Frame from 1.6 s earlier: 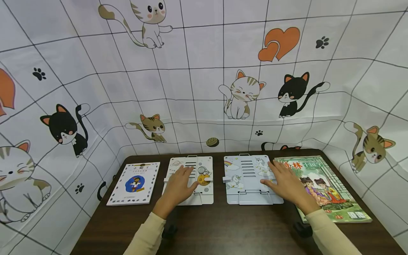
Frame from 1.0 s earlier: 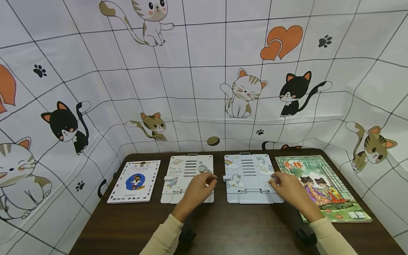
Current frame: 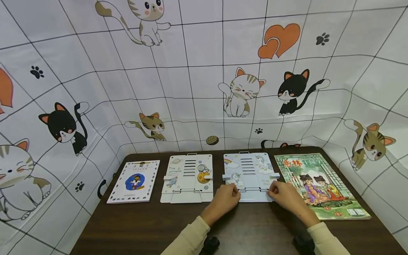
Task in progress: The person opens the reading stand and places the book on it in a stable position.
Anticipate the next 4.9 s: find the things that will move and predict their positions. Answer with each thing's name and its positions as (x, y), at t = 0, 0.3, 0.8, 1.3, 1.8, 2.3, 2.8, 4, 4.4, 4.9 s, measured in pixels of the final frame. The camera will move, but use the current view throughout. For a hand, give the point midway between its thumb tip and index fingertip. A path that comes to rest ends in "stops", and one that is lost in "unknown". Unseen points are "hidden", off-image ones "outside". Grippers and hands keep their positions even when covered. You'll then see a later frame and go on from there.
left hand: (236, 193) (235, 192) (235, 194) (236, 192) (235, 193) (235, 194) (236, 194) (224, 168) stops
right hand: (265, 192) (265, 192) (265, 194) (265, 194) (264, 194) (265, 194) (265, 194) (271, 168) stops

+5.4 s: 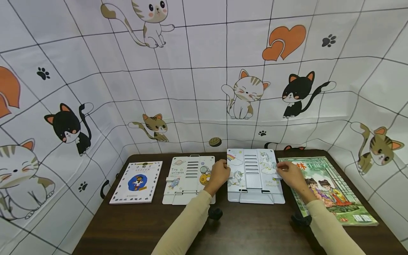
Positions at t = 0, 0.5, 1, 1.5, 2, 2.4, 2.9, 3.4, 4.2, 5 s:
light blue unicorn reading stand: (253, 175) (254, 173) (253, 171) (252, 171) (250, 170) (247, 170) (243, 173) (239, 175) (238, 173) (244, 179)
left hand: (224, 164) (226, 162) (225, 160) (224, 159) (224, 156) (222, 153) (223, 148) (229, 144) (244, 170) (241, 172)
right hand: (274, 167) (277, 163) (276, 163) (276, 164) (275, 169) (271, 177) (256, 187) (242, 191) (240, 189) (256, 147)

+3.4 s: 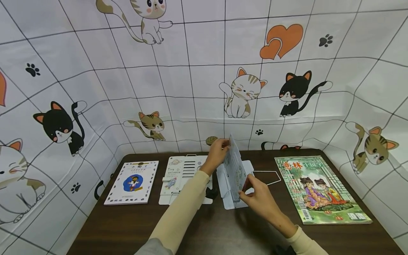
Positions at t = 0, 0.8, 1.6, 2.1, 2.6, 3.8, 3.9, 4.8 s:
left hand: (227, 144) (241, 170) (238, 171) (232, 169) (224, 161) (220, 151) stops
right hand: (239, 190) (237, 188) (254, 147) (254, 137) (266, 143) (252, 203) (251, 209) (252, 225)

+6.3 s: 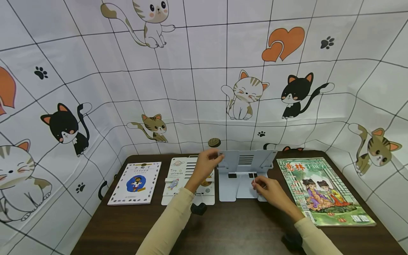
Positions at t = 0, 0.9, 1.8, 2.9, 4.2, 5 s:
light blue unicorn reading stand: (245, 174) (246, 177) (246, 177) (248, 177) (251, 178) (250, 181)
left hand: (221, 156) (222, 164) (218, 162) (222, 172) (254, 194) (241, 154)
right hand: (250, 183) (249, 182) (269, 171) (275, 153) (256, 142) (267, 179)

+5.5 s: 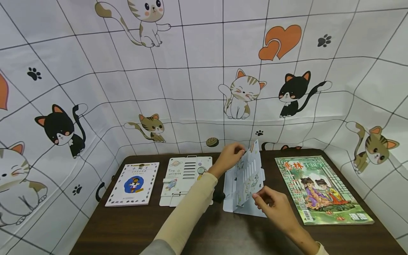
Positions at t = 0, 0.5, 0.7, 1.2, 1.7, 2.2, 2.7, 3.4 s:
light blue unicorn reading stand: (247, 181) (247, 181) (247, 181) (248, 180) (248, 177) (249, 168) (244, 161) (242, 160)
left hand: (242, 149) (247, 147) (248, 148) (244, 147) (235, 147) (224, 150) (218, 152) (216, 149)
right hand: (252, 196) (250, 196) (250, 196) (254, 195) (265, 187) (274, 162) (266, 150) (266, 149)

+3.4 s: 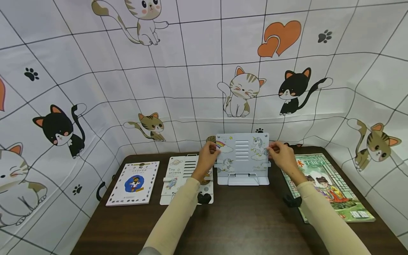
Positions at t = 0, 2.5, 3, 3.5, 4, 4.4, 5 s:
green illustrated magazine: (320, 186) (313, 189) (313, 191) (314, 184) (313, 170) (299, 155) (276, 143)
left hand: (216, 148) (284, 195) (289, 195) (288, 197) (279, 184) (265, 170) (244, 147)

